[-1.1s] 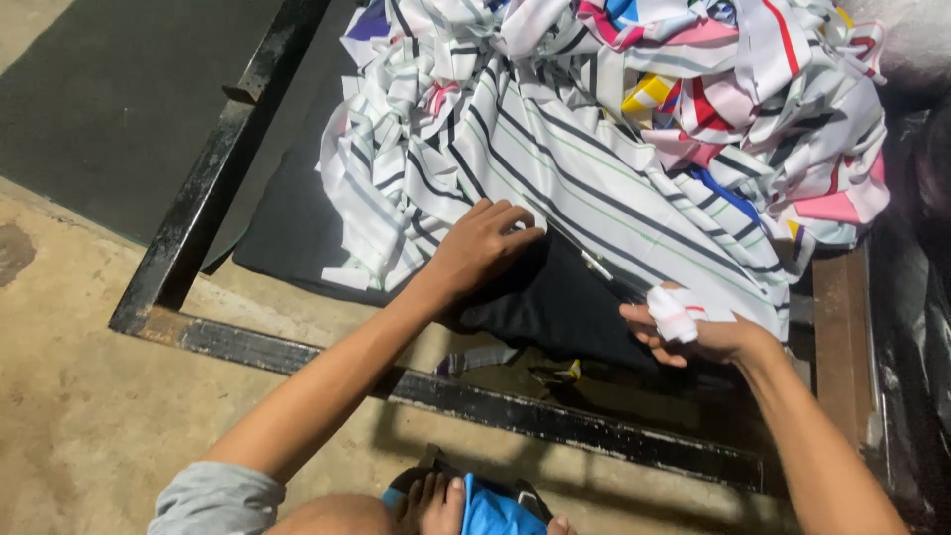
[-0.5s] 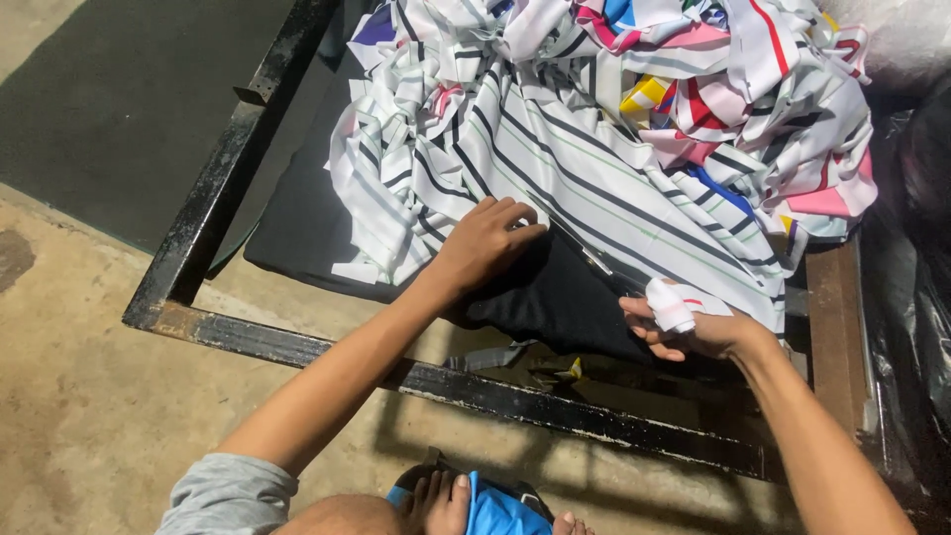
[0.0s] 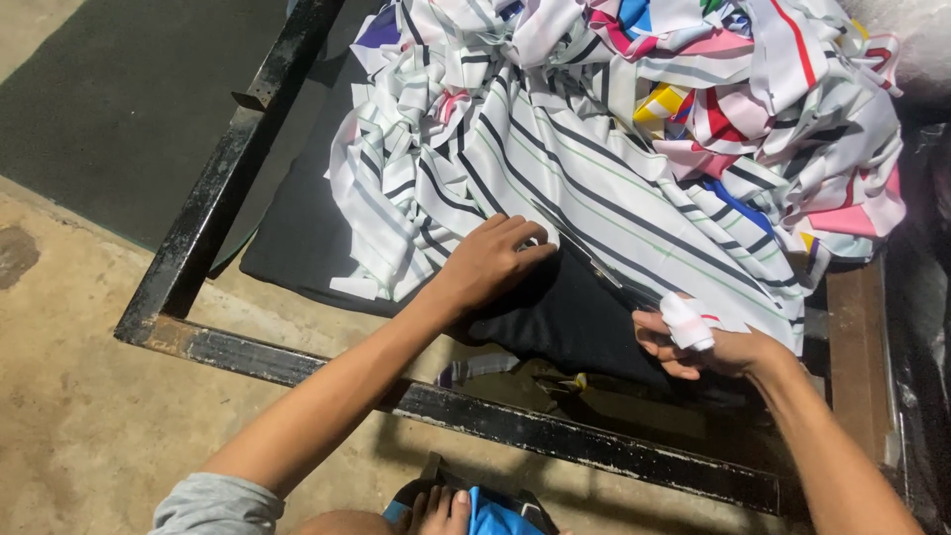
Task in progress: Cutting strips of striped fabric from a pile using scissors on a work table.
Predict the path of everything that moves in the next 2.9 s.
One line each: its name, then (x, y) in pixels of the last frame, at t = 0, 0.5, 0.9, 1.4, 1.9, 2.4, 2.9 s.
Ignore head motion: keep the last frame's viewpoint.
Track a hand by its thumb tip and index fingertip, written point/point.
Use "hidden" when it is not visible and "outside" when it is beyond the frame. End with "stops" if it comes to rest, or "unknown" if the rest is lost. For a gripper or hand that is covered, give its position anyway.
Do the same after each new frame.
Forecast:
scissors with cloth-wrapped handle: (620, 287) (614, 286) (609, 282) (609, 275) (614, 269) (606, 268) (600, 266)
right hand: (652, 331)/(631, 332) (649, 322)/(649, 332) (632, 317)/(637, 329) (634, 311)/(635, 322) (644, 315)/(613, 305) (629, 311)/(623, 317) (613, 297)/(643, 315)

